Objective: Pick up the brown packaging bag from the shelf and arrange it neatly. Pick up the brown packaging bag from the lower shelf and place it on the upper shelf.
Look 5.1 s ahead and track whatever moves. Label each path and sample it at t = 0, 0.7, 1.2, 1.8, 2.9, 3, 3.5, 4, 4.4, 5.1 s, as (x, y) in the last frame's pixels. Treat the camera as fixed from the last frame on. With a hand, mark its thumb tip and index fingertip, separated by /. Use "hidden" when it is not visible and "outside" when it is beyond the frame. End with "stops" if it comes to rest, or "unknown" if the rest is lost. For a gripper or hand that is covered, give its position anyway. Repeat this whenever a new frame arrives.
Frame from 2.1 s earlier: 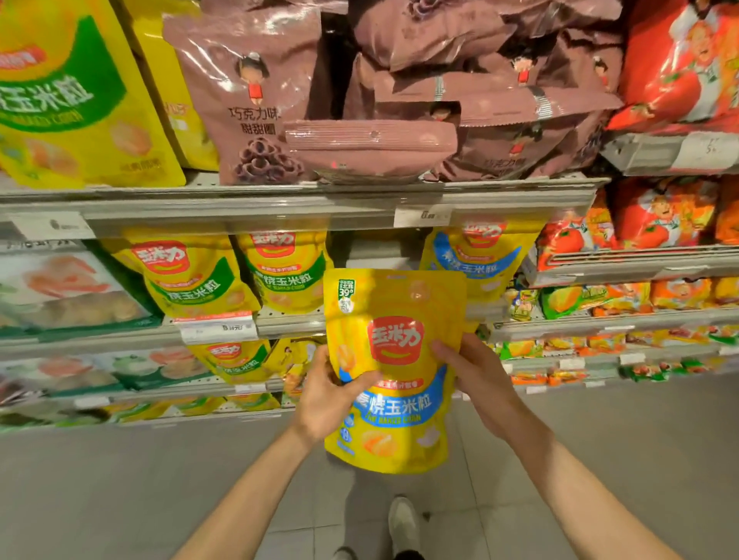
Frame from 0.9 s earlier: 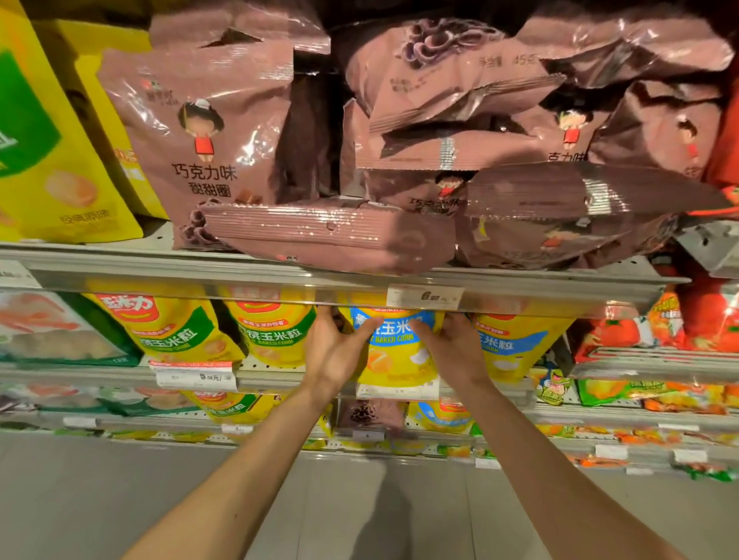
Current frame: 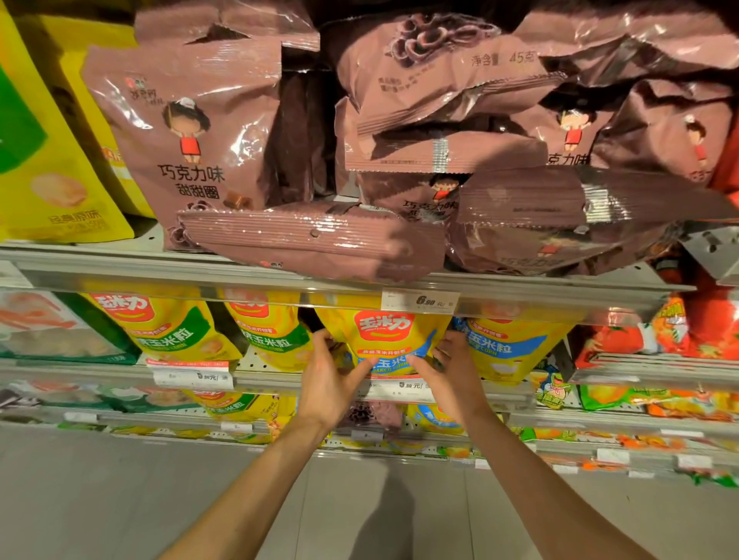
yellow corn pouch with blue band: (385, 338) (380, 330) (358, 272) stops
brown chocolate snack bag: (387, 416) (387, 416) (387, 416) (387, 416) (386, 416) (387, 415) (364, 430) (320, 450) (313, 456) (330, 460)
brown chocolate snack bag: (360, 416) (360, 416) (360, 416) (360, 416) (360, 416) (360, 416) (361, 415) (362, 414) (368, 444) (360, 481)
left hand: (377, 360)/(342, 336) (362, 356)/(338, 329) (323, 394)/(315, 363) (284, 515)/(285, 480) (401, 426)/(377, 404) (407, 426)/(380, 402) (372, 434)/(362, 424) (326, 458)/(315, 446) (310, 462)/(301, 455) (364, 483)/(343, 445)
right hand: (408, 362)/(424, 341) (412, 345)/(416, 334) (401, 397)/(426, 375) (396, 538)/(419, 506) (405, 430)/(414, 415) (405, 433)/(415, 417) (403, 435)/(411, 416) (363, 401)/(377, 393) (378, 421)/(379, 413) (372, 456)/(369, 453)

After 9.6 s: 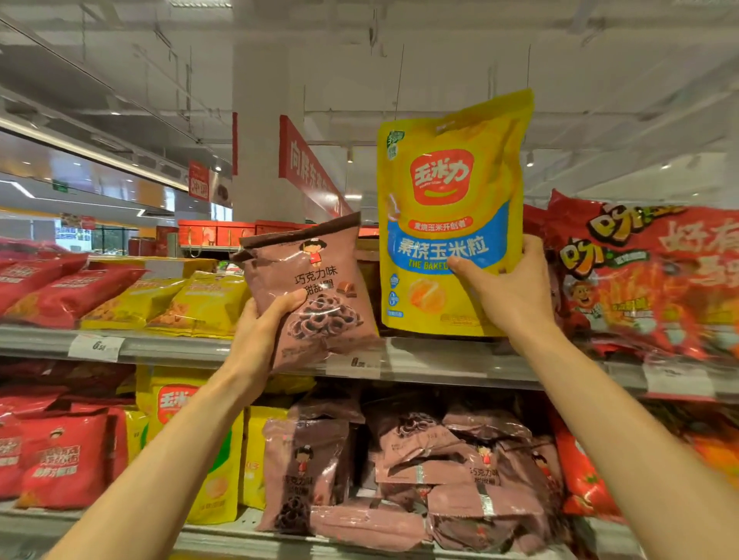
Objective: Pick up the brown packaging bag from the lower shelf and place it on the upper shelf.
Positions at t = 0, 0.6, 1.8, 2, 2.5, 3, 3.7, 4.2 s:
brown chocolate snack bag: (252, 283) (279, 273) (336, 269) (344, 275) (364, 278) stops
brown chocolate snack bag: (314, 292) (336, 282) (387, 287) (397, 291) (413, 294) (439, 301) (431, 289) (430, 289)
yellow corn pouch with blue band: (450, 219) (447, 232) (508, 266) (520, 269) (530, 268) (534, 279) (529, 274) (528, 279)
left hand: (307, 296)/(296, 289) (326, 288)/(328, 276) (380, 282)/(374, 281) (395, 293)/(369, 267) (410, 300)/(366, 242) (441, 292)/(430, 259) (443, 307)/(442, 267) (439, 328)/(435, 281)
right hand: (451, 258)/(499, 240) (439, 257)/(491, 249) (518, 276)/(539, 266) (532, 277)/(553, 270) (546, 278)/(565, 268) (550, 292)/(576, 283) (542, 290)/(573, 283) (541, 296)/(573, 285)

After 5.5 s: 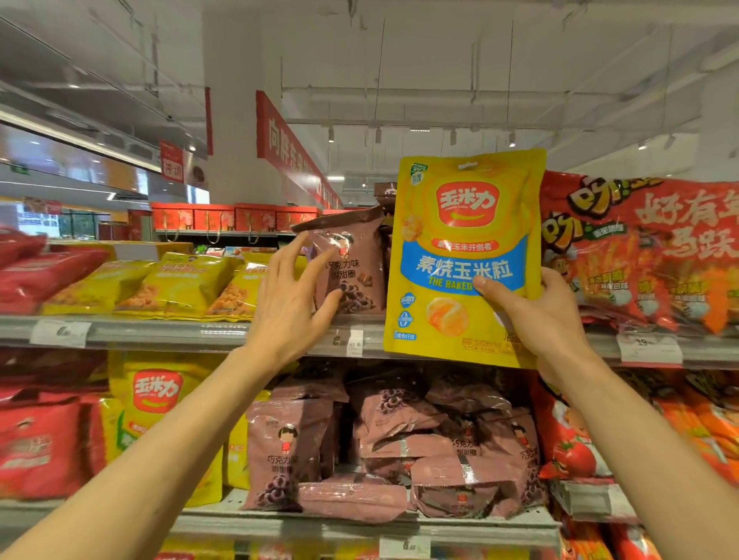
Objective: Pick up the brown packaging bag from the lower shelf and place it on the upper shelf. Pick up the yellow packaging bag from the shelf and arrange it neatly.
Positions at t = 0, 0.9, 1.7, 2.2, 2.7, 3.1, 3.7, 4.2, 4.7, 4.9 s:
brown chocolate snack bag: (344, 266) (340, 310) hidden hidden hidden hidden hidden hidden hidden hidden
yellow corn pouch with blue band: (465, 260) (425, 458) outside outside outside outside outside outside outside outside
left hand: (338, 291)/(329, 251) (402, 511)/(374, 464) outside outside outside outside outside outside outside outside
right hand: (477, 280)/(499, 270) (450, 529)/(491, 487) outside outside outside outside outside outside outside outside

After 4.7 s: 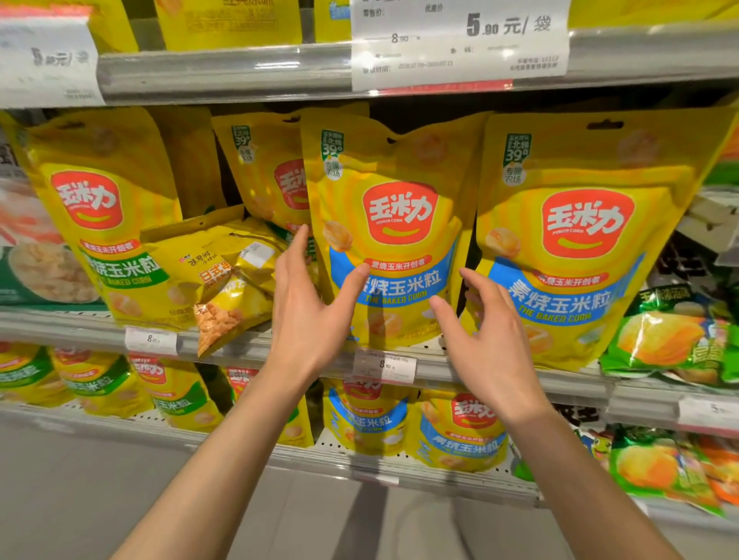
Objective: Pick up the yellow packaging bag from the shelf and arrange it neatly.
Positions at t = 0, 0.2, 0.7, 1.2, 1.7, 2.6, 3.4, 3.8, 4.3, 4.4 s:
yellow corn pouch with blue band: (395, 229) (377, 231) stops
small yellow snack bag: (208, 279) (208, 279) (208, 279) (208, 279) (208, 279) (204, 277) (197, 269) (192, 270) (158, 253) (172, 255)
small yellow snack bag: (263, 260) (263, 260) (263, 260) (263, 260) (263, 260) (257, 271) (231, 282) (230, 292) (220, 299) (221, 300)
left hand: (365, 262)/(302, 223) (350, 334)/(327, 294) (373, 412)/(361, 384) unknown
right hand: (435, 296)/(462, 265) (433, 342)/(449, 307) (467, 462)/(472, 435) unknown

